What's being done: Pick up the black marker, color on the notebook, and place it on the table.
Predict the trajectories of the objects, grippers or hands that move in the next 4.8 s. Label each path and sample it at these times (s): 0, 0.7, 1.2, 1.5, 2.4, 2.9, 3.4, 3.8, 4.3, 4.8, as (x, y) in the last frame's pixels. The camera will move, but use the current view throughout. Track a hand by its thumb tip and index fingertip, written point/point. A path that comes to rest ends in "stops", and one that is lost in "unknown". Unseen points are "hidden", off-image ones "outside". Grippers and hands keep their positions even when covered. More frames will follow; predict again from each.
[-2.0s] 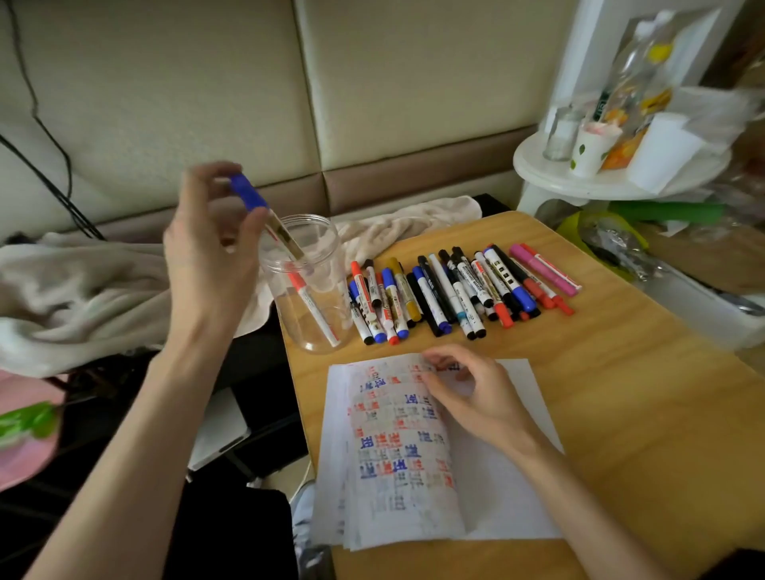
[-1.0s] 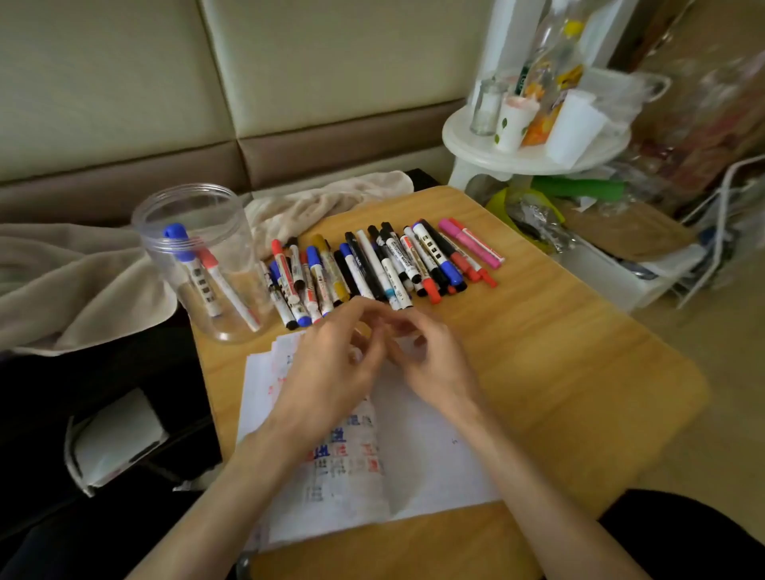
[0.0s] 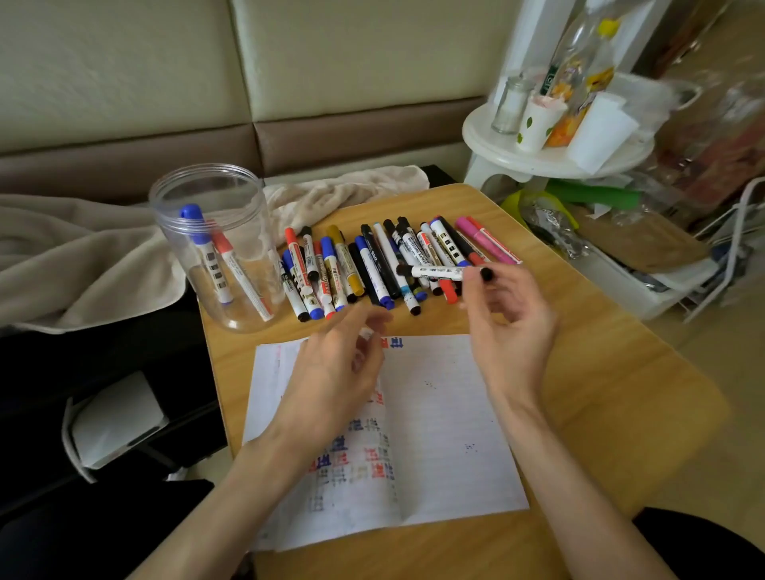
black-capped whiteboard marker: (442, 273) (461, 328) (455, 330) (452, 332) (455, 339) (460, 344) (437, 333) (443, 328) stops
left hand: (380, 335)/(391, 315) (427, 353)/(418, 344) (413, 346)/(403, 351) (405, 349)/(406, 361) (415, 361)/(408, 361) (418, 359)/(407, 370) (400, 349)/(394, 338) (402, 334)/(387, 349) (399, 346)/(399, 339) (400, 349)/(402, 335)
right hand: (470, 274)/(478, 268) (451, 315)/(445, 334) (443, 319)/(434, 343) (443, 324)/(434, 344) (436, 323)/(435, 364) (432, 328)/(435, 370) (417, 321)/(412, 349) (430, 314)/(417, 346) (437, 324)/(419, 322) (423, 322)/(417, 349)

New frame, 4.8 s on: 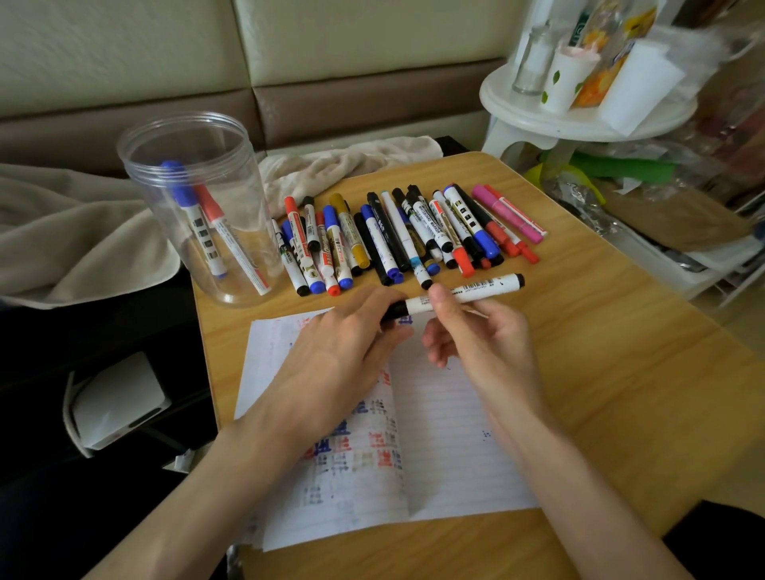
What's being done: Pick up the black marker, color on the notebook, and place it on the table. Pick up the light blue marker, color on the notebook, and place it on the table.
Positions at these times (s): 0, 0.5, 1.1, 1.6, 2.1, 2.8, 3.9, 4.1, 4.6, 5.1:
black-capped whiteboard marker: (454, 295) (458, 294) (391, 297) (387, 302) stops
white marker with light blue ends: (402, 230) (402, 230) (402, 230) (402, 230) (398, 226) (412, 235) (479, 311) (481, 309) (606, 265) (484, 285)
left hand: (409, 322)/(412, 307) (407, 312)/(404, 319) (388, 305)/(374, 274) (375, 325)/(377, 290) (359, 302)/(371, 278) (400, 329)/(392, 291) (425, 324)/(414, 327) (430, 324)/(418, 330) (346, 298)/(348, 310) (404, 363)/(398, 352)
right hand: (435, 292)/(429, 322) (443, 289)/(427, 320) (435, 304)/(431, 282) (412, 260)/(430, 247) (409, 267)/(425, 239) (424, 263)/(436, 250) (445, 303)/(433, 320) (448, 299)/(437, 317) (579, 251)/(578, 261) (462, 279)/(459, 304)

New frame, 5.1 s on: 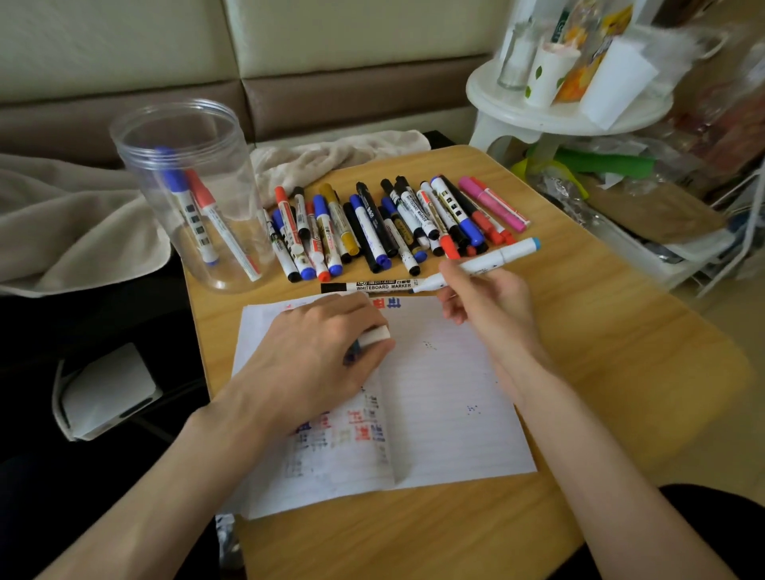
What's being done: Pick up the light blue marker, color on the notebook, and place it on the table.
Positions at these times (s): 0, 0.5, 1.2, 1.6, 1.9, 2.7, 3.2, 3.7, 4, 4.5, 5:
white marker with light blue ends: (469, 268) (466, 275) (466, 280) (460, 284) (469, 282) (459, 284) (464, 282) (469, 280) (470, 283) (468, 278) (444, 292)
left hand: (392, 341)/(387, 332) (403, 330)/(394, 333) (398, 334)/(391, 333) (397, 337)/(391, 332) (397, 337)/(394, 332) (398, 333)/(394, 332) (398, 332)/(393, 331) (398, 334)/(394, 331) (397, 334)/(397, 329) (395, 315)/(396, 283) (401, 315)/(391, 293)
right hand: (447, 262)/(445, 287) (440, 271)/(440, 297) (434, 274)/(438, 297) (431, 274)/(433, 300) (438, 273)/(441, 294) (429, 273)/(431, 293) (435, 270)/(436, 298) (440, 268)/(442, 296) (444, 273)/(446, 300) (434, 267)/(433, 287) (415, 283)/(414, 302)

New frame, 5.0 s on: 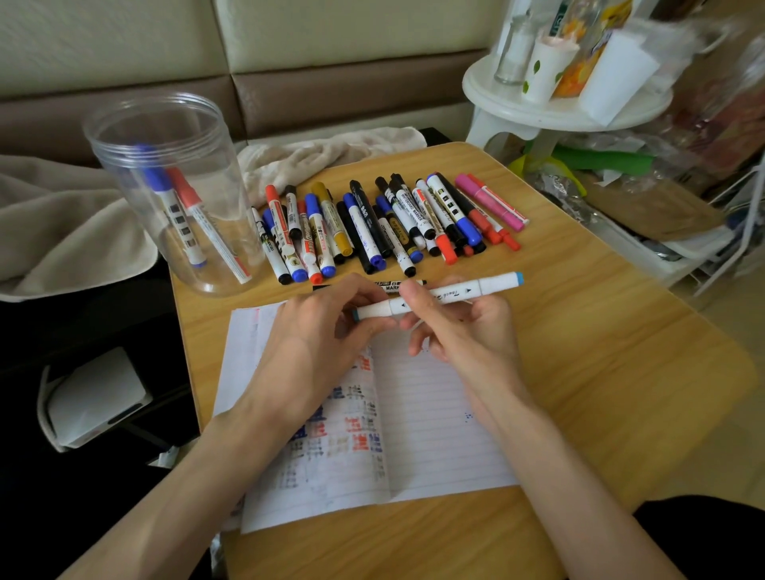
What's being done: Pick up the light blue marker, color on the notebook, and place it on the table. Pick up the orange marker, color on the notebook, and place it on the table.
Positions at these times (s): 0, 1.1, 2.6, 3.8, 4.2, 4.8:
white marker with light blue ends: (440, 295) (441, 301) (422, 313) (581, 308) (575, 311) (575, 311)
left hand: (396, 319)/(385, 296) (377, 324)/(373, 302) (365, 295)/(378, 283) (393, 287)/(411, 278) (391, 274)/(408, 264) (389, 267)/(404, 256)
right hand: (409, 285)/(409, 305) (441, 281)/(420, 295) (426, 327)/(423, 308) (517, 277)/(534, 259) (509, 218)/(519, 213) (513, 209)/(518, 214)

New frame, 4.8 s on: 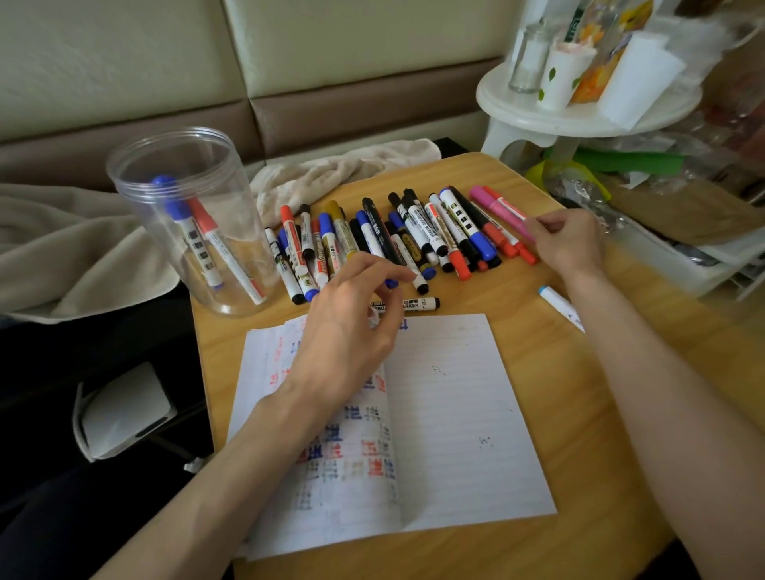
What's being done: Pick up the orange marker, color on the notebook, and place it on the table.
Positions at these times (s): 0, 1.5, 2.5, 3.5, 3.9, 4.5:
orange-capped white marker: (512, 210) (488, 334) (467, 286) stops
left hand: (397, 288)/(413, 276) (429, 343)/(430, 344) (419, 387)/(409, 369) (419, 380)/(413, 358) stops
right hand: (528, 221)/(534, 225) (451, 323)/(441, 343) (436, 285)/(435, 289) (433, 295)/(431, 304) stops

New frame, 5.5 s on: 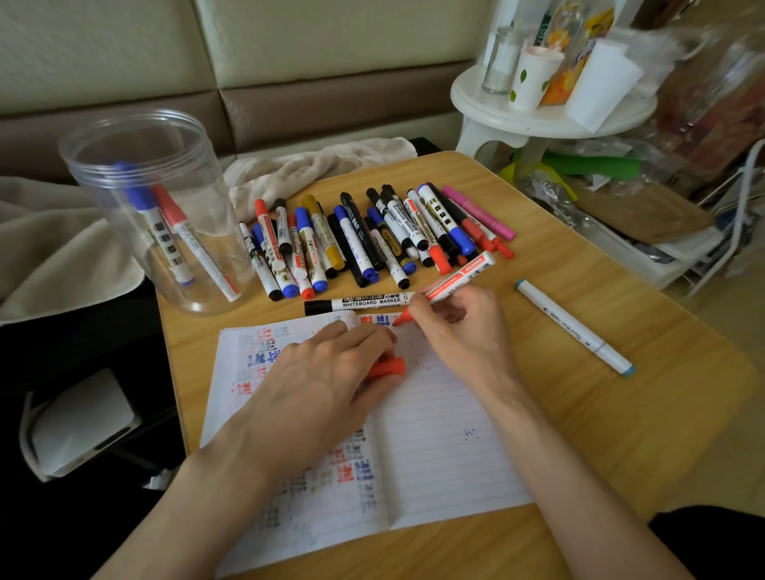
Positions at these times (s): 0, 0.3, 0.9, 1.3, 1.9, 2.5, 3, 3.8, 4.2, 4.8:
orange-capped white marker: (445, 288) (447, 286) (452, 285) (466, 284) (418, 305) (402, 312) (400, 308) (516, 293) (539, 318) (532, 326)
left hand: (404, 372)/(395, 355) (404, 373)/(396, 354) (406, 371)/(398, 354) (398, 340)/(391, 328) (385, 327)/(386, 302) (366, 316)/(374, 298) (359, 306)/(369, 293) (396, 337)/(399, 291) (374, 339)/(371, 307) (380, 299)/(374, 282)
right hand: (413, 297)/(410, 309) (416, 294)/(412, 305) (418, 297)/(416, 309) (434, 292)/(429, 296) (449, 294)/(439, 289) (427, 319)/(417, 297) (423, 314)/(418, 288) (521, 299)/(534, 304) (532, 318)/(550, 298) (503, 227)/(513, 215)

